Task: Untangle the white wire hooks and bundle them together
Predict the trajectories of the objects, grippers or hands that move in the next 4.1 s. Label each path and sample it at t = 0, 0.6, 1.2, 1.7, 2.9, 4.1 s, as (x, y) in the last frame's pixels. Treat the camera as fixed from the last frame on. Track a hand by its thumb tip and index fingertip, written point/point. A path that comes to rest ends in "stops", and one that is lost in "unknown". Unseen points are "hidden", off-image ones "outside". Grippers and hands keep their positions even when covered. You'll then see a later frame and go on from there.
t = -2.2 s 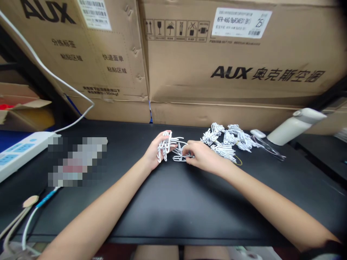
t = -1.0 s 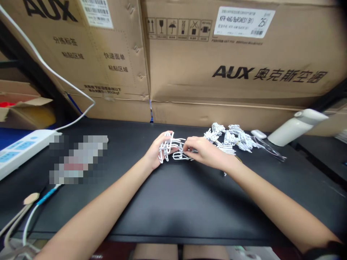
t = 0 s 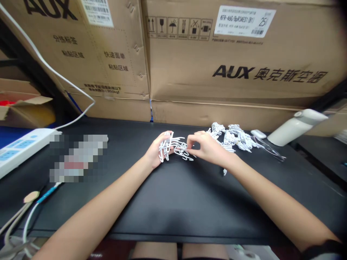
bundle of white wire hooks: (168, 147) (163, 143) (163, 143) (169, 149) (175, 155) (179, 148)
small tangle of white wire hooks: (183, 152) (187, 144) (188, 150) (190, 155) (192, 162) (192, 163)
left hand: (171, 138)/(172, 134) (165, 134)/(166, 131) (165, 134)/(165, 130) (175, 139)/(176, 134) (184, 151)/(186, 144) (188, 152)/(184, 139)
right hand: (189, 149)/(191, 151) (193, 141)/(185, 141) (191, 154)/(190, 151) (185, 146)/(183, 142) (189, 144)/(191, 146) (189, 138)/(190, 139)

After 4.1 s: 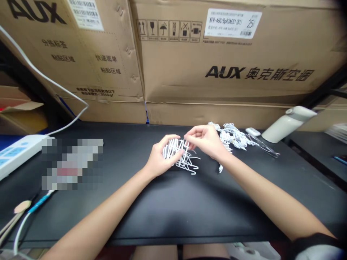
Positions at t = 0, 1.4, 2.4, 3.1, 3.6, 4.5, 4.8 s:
bundle of white wire hooks: (174, 149) (171, 154) (168, 154) (166, 151) (171, 150) stops
left hand: (183, 153)/(180, 140) (175, 151)/(180, 141) (176, 151)/(178, 142) (170, 138)/(172, 137) (173, 143)/(176, 135) (175, 146)/(174, 136) (178, 151)/(178, 138)
right hand: (184, 140)/(185, 140) (181, 143)/(178, 141) (175, 146)/(175, 147) (174, 154)/(172, 150) (177, 146)/(176, 146) (178, 145)/(175, 146) (179, 147)/(176, 149)

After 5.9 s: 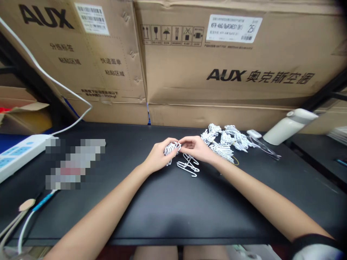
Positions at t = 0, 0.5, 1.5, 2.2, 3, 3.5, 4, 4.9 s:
left hand: (178, 150)/(180, 144) (176, 150)/(179, 141) (179, 165)/(178, 145) (175, 160)/(167, 154) (172, 159)/(171, 153) (173, 158)/(173, 152) (172, 155)/(172, 151) (178, 155)/(176, 149)
right hand: (178, 151)/(177, 147) (179, 151)/(179, 145) (180, 151)/(178, 150) (183, 155)/(183, 152) (183, 155)/(178, 150) (183, 149)/(179, 150) stops

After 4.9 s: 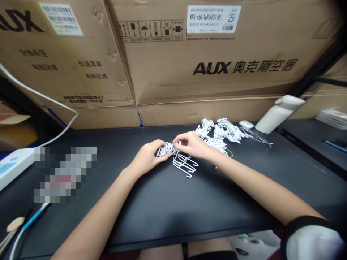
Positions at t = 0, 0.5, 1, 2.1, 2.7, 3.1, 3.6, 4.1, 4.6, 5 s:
right hand: (177, 146)/(173, 148) (179, 143)/(175, 145) (181, 143)/(178, 145) (184, 143)/(180, 146) (180, 143)/(178, 146) (177, 145)/(175, 148) (175, 151)/(174, 148) (176, 153)/(175, 148) (179, 155)/(176, 148) (178, 152)/(177, 148)

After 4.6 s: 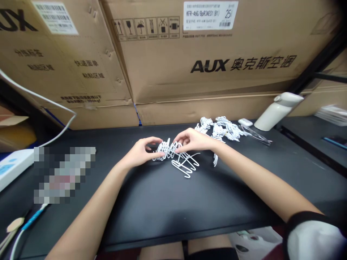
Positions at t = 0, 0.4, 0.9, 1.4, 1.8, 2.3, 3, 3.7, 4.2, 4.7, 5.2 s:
bundle of white wire hooks: (165, 150) (166, 149) (165, 149) (164, 150) (163, 150) (159, 150) (153, 148) (150, 144) (155, 144) (157, 145) (159, 147)
left hand: (165, 155)/(163, 143) (168, 157)/(168, 145) (167, 160)/(169, 146) (168, 158)/(169, 149) (166, 160)/(167, 151) (163, 158)/(166, 149) (157, 158)/(158, 150) (155, 151)/(155, 143) (159, 151)/(161, 142) (161, 153)/(164, 144) (163, 155)/(165, 148)
right hand: (177, 154)/(174, 147) (176, 151)/(176, 147) (175, 150)/(174, 144) (177, 153)/(172, 144) (179, 150)/(175, 145) (182, 146)/(180, 144) (190, 141)/(186, 140) (190, 143)/(187, 142) (179, 150)/(177, 142) (174, 150)/(173, 146) (172, 153)/(171, 149)

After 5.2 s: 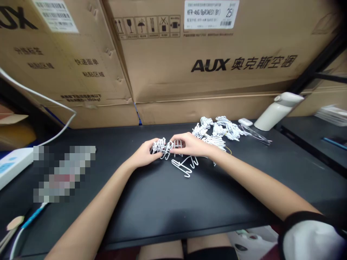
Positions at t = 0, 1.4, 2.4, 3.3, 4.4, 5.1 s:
right hand: (172, 152)/(171, 148) (171, 154)/(167, 148) (176, 149)/(174, 145) (178, 146)/(177, 142) (178, 146)/(177, 142) (176, 148)/(175, 144)

